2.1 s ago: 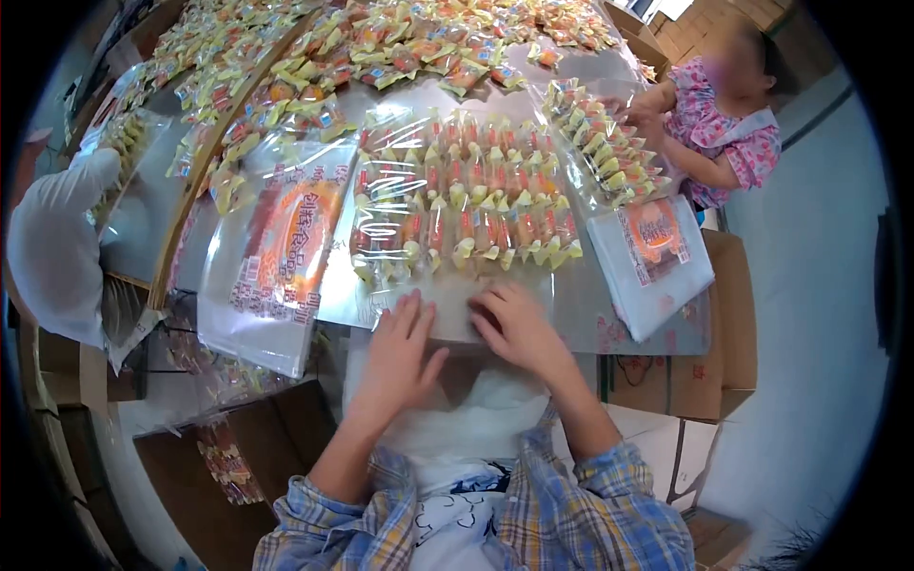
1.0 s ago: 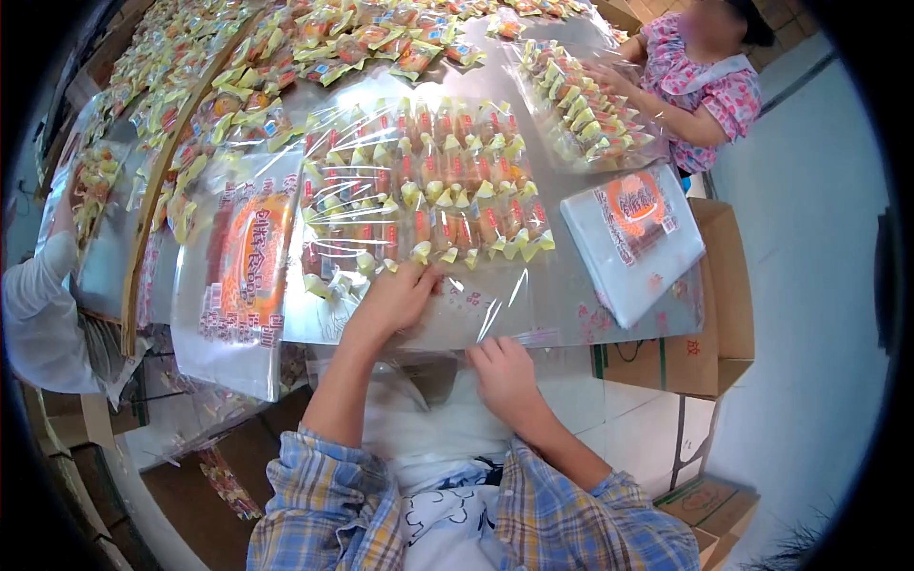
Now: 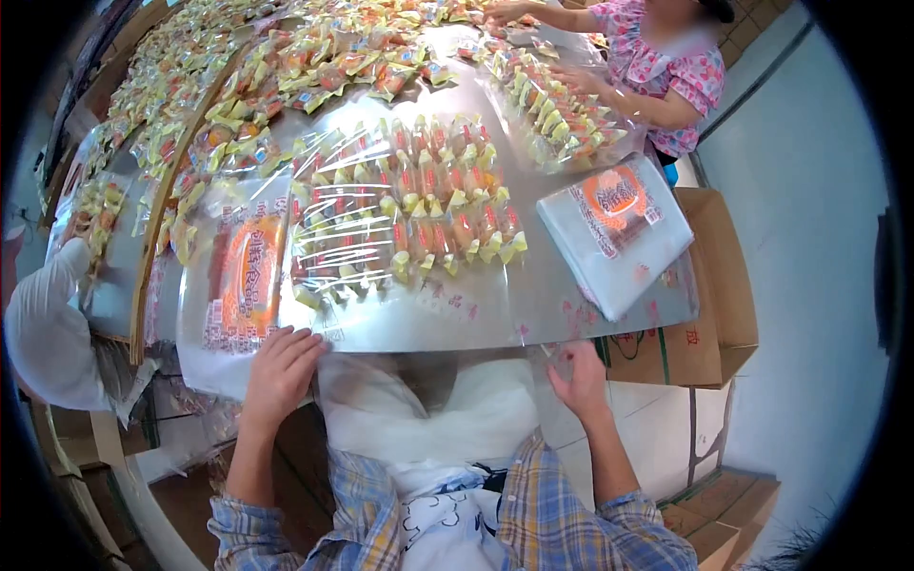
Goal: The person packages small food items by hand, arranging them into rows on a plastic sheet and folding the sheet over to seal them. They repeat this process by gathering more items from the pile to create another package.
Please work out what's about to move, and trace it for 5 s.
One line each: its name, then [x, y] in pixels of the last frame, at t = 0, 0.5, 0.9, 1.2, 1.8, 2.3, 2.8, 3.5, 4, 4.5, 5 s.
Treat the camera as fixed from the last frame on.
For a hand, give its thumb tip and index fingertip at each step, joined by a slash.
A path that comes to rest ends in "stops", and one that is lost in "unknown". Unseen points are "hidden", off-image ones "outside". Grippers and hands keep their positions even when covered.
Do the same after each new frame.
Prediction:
clear plastic bag filled with rows of wrapped snacks: [407, 207] [398, 216] [402, 243] [401, 248] [404, 248] [402, 251] [388, 251] [399, 257] stops
left hand: [311, 363]/[321, 347] [299, 360]/[303, 352] [290, 344]/[292, 341] [294, 337]/[303, 346] [297, 324]/[298, 321] [308, 349]/[308, 330] [314, 418]/[300, 403] [333, 439]/[320, 436] [335, 435]/[321, 433] [341, 439]/[329, 438] [349, 447]/[339, 447]
right hand: [555, 368]/[557, 350] [540, 329]/[537, 320] [549, 289]/[564, 283] [546, 280]/[551, 282] [540, 287]/[544, 288] [527, 314]/[534, 291] [543, 330]/[534, 293] [339, 387]/[330, 373] [352, 386]/[331, 370] [334, 376]/[323, 367] [388, 337]/[410, 340]

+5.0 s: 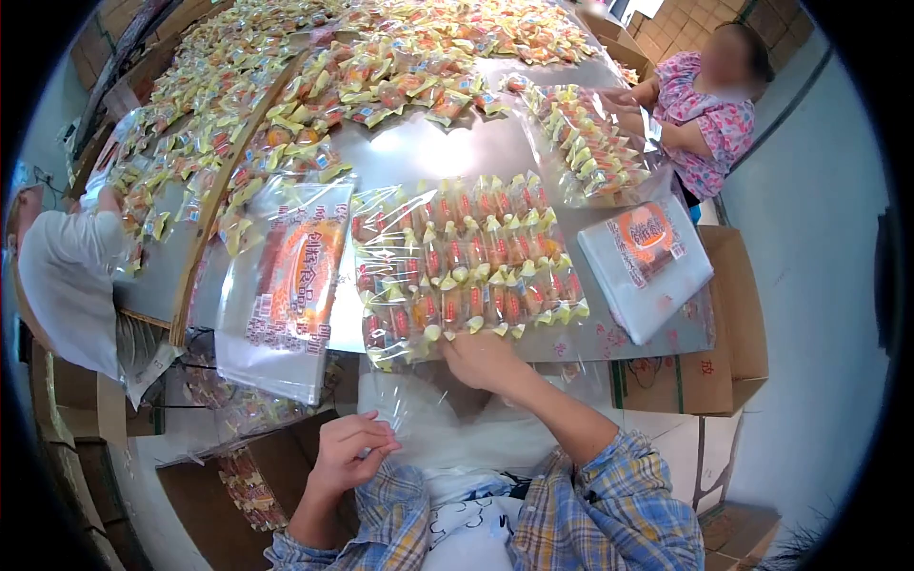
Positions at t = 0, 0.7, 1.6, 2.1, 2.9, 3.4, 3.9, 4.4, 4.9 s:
clear plastic bag filled with rows of wrapped snacks: [463, 266] [461, 260] [462, 264] [470, 276] [471, 258] [468, 250] [466, 248] [463, 245] [457, 244]
left hand: [395, 444]/[388, 442] [376, 398]/[372, 396] [396, 435]/[399, 428] [373, 429]/[369, 426] [356, 309]/[355, 315] [343, 269]/[339, 279] [350, 269]/[345, 281] [347, 261]/[338, 262] [346, 289]/[348, 289]
right hand: [441, 344]/[457, 349] [590, 377]/[584, 358] [601, 364]/[604, 358] [617, 354]/[618, 349] [584, 270]/[584, 276] [577, 247]/[580, 255] [573, 260]/[576, 270] stops

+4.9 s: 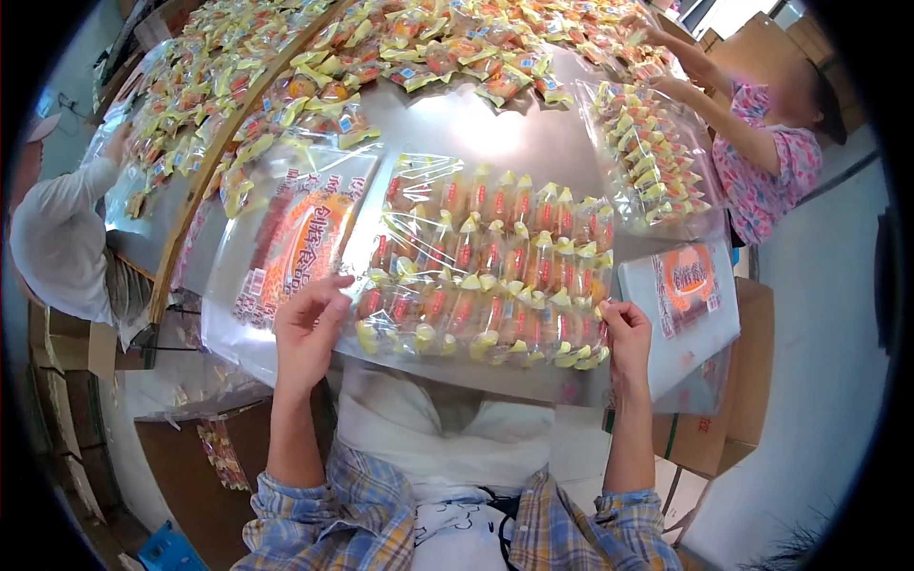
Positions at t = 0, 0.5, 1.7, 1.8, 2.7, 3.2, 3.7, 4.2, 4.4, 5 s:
clear plastic bag filled with rows of wrapped snacks: [486, 261] [486, 259] [490, 248] [490, 249] [504, 247] [514, 251] [516, 250] [523, 251] [525, 252] [530, 255]
left hand: [344, 296]/[346, 295] [348, 251]/[346, 271] [353, 238]/[355, 245] [361, 237]/[361, 241] [373, 234]/[370, 238] [494, 274]/[394, 209] [468, 242]/[386, 216] [464, 240]/[387, 212] [465, 239]/[387, 210] [467, 242]/[392, 207]
right hand: [604, 303]/[604, 311] [607, 306]/[604, 311] [603, 309]/[599, 312] [602, 310]/[598, 314] [596, 306]/[597, 316] [595, 305]/[595, 316] [599, 306]/[597, 315] [613, 312]/[604, 314] [612, 322]/[604, 318] [615, 342]/[603, 330]

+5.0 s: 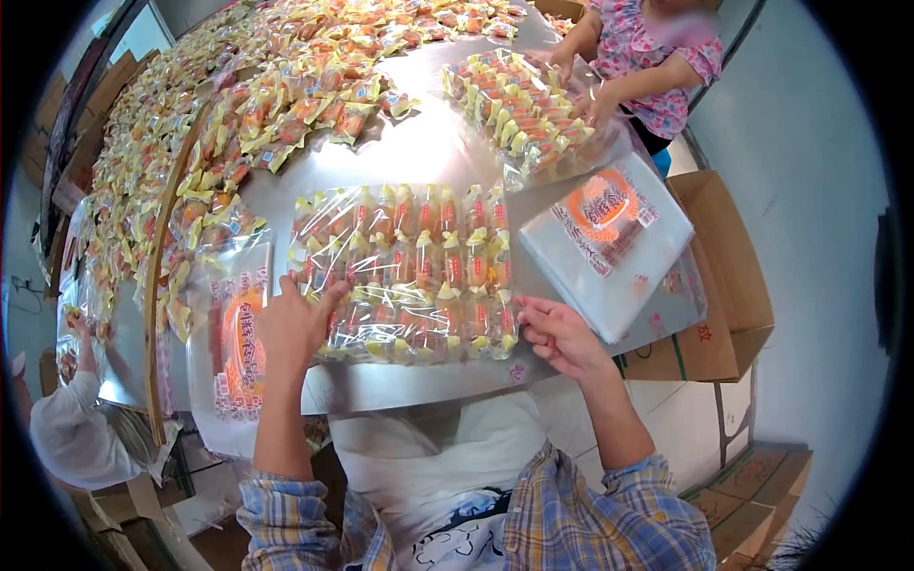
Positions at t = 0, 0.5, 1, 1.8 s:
right hand: [526, 311]/[514, 304] [521, 295]/[521, 305] [512, 289]/[509, 302] [505, 287]/[517, 294]

